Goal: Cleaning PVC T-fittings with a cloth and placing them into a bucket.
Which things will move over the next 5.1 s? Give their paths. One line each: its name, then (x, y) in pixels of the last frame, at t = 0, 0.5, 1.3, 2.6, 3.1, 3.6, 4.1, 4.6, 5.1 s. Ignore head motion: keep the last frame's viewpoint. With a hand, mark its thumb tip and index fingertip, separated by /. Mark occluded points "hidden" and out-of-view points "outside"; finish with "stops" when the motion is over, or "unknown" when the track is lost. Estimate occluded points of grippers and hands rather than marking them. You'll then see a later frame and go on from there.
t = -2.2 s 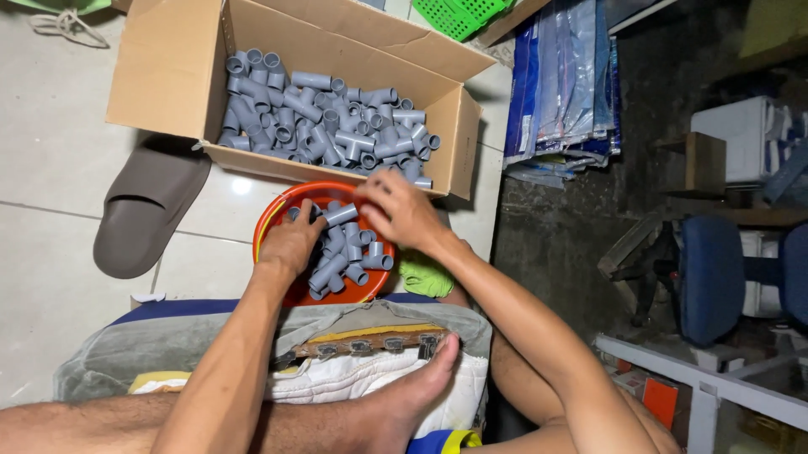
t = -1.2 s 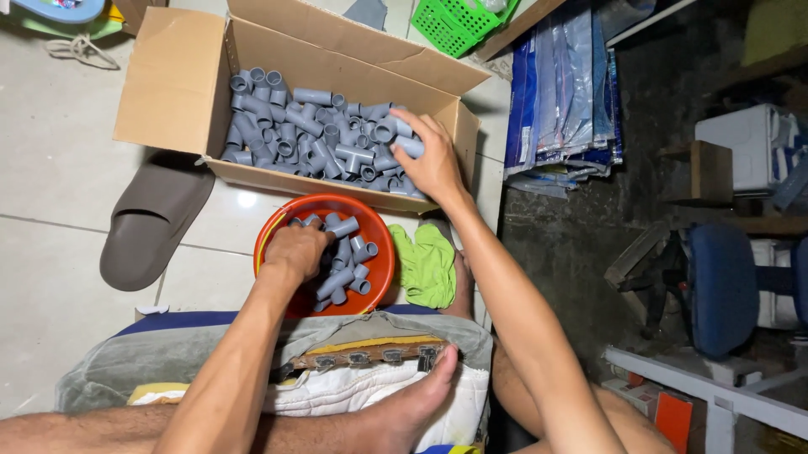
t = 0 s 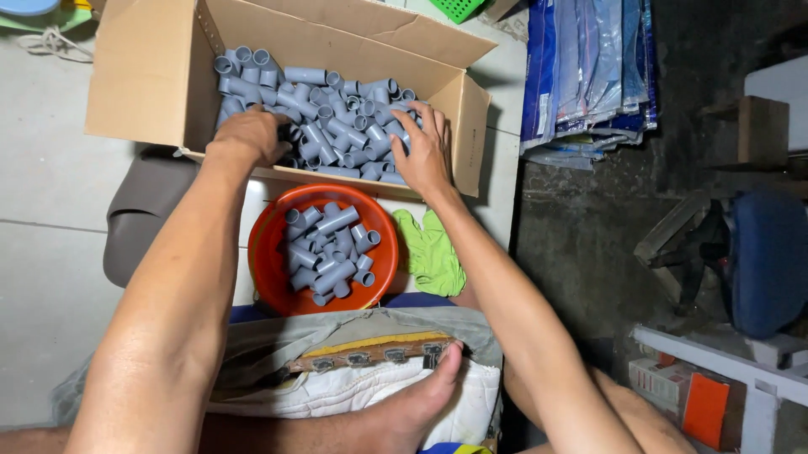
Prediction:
gray PVC T-fitting: (280, 134) (270, 160) (270, 160) (270, 160) (270, 160) (270, 160) (270, 160) (270, 160) hidden
gray PVC T-fitting: hidden (363, 261) (417, 142) (424, 158) hidden hidden hidden hidden hidden
gray PVC T-fitting: hidden hidden hidden (334, 267) (366, 174) (388, 148) (422, 96) stops
gray PVC T-fitting: hidden hidden hidden hidden hidden hidden (341, 224) (362, 205) (290, 125)
gray PVC T-fitting: hidden hidden hidden hidden hidden hidden hidden (387, 146) (340, 128)
left hand: (280, 144)/(280, 128) (325, 228)/(340, 217) (337, 256)/(366, 220) (313, 227)/(334, 216) (305, 226)/(325, 215) (313, 221)/(325, 215) (327, 220)/(333, 218) (350, 210)/(359, 193) (278, 116)/(269, 101)
right hand: (392, 136)/(391, 113) (376, 269)/(366, 252) (435, 157)/(423, 148) (357, 278)/(329, 267) (389, 176)/(364, 157) (408, 143)/(380, 134) (429, 112)/(433, 99) (381, 151)/(374, 137) (355, 134)/(355, 117)

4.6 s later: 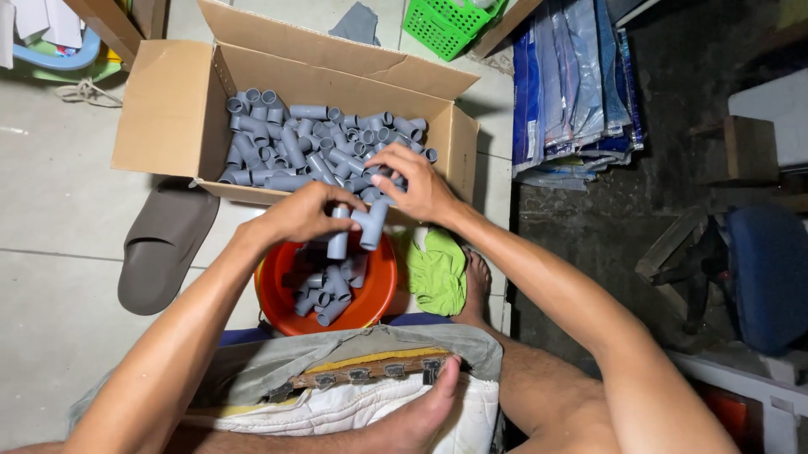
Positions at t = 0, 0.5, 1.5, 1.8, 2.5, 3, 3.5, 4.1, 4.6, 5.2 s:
gray PVC T-fitting: (361, 226) (296, 158) hidden hidden hidden hidden hidden hidden hidden hidden
gray PVC T-fitting: (383, 173) (341, 160) (349, 163) (349, 163) (349, 163) (349, 163) (349, 163) hidden hidden hidden
gray PVC T-fitting: hidden hidden hidden hidden (341, 285) (414, 174) (409, 181) (413, 176) (408, 176) (388, 180)
gray PVC T-fitting: hidden hidden hidden hidden hidden (313, 278) (317, 281) (317, 137) (308, 149) hidden
left hand: (351, 230)/(359, 215) (284, 151)/(277, 138) (295, 213)/(291, 198) (293, 277)/(302, 237) (309, 306)/(328, 275) (308, 313)/(339, 295) (313, 319)/(336, 297) (313, 179)/(332, 150) (286, 221)/(282, 188) (307, 300)/(328, 284)
right hand: (377, 176)/(370, 164) (354, 164)/(353, 149) (336, 282)/(323, 260) (341, 292)/(330, 260) (349, 294)/(339, 281) (411, 195)/(412, 171) (409, 191)/(408, 175) (403, 186)/(406, 175) (399, 179)/(404, 169) (376, 191)/(372, 172)

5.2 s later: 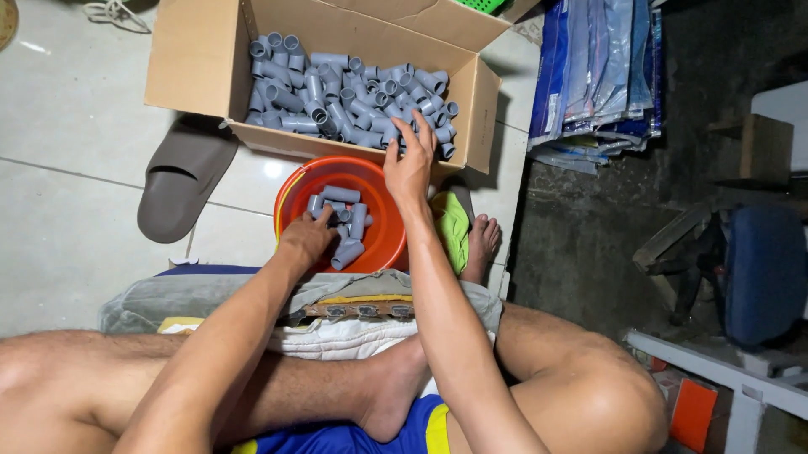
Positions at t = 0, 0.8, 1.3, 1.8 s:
gray PVC T-fitting: (323, 217) (336, 203) (279, 102) (288, 106)
gray PVC T-fitting: (359, 221) (354, 212) (361, 119) (369, 116)
left hand: (312, 246)/(334, 234) (332, 223)/(334, 204) (291, 135)/(288, 111) (304, 135)/(291, 123)
right hand: (393, 142)/(392, 122) (365, 226)/(357, 206) (370, 144)/(370, 118) (367, 148)/(357, 126)

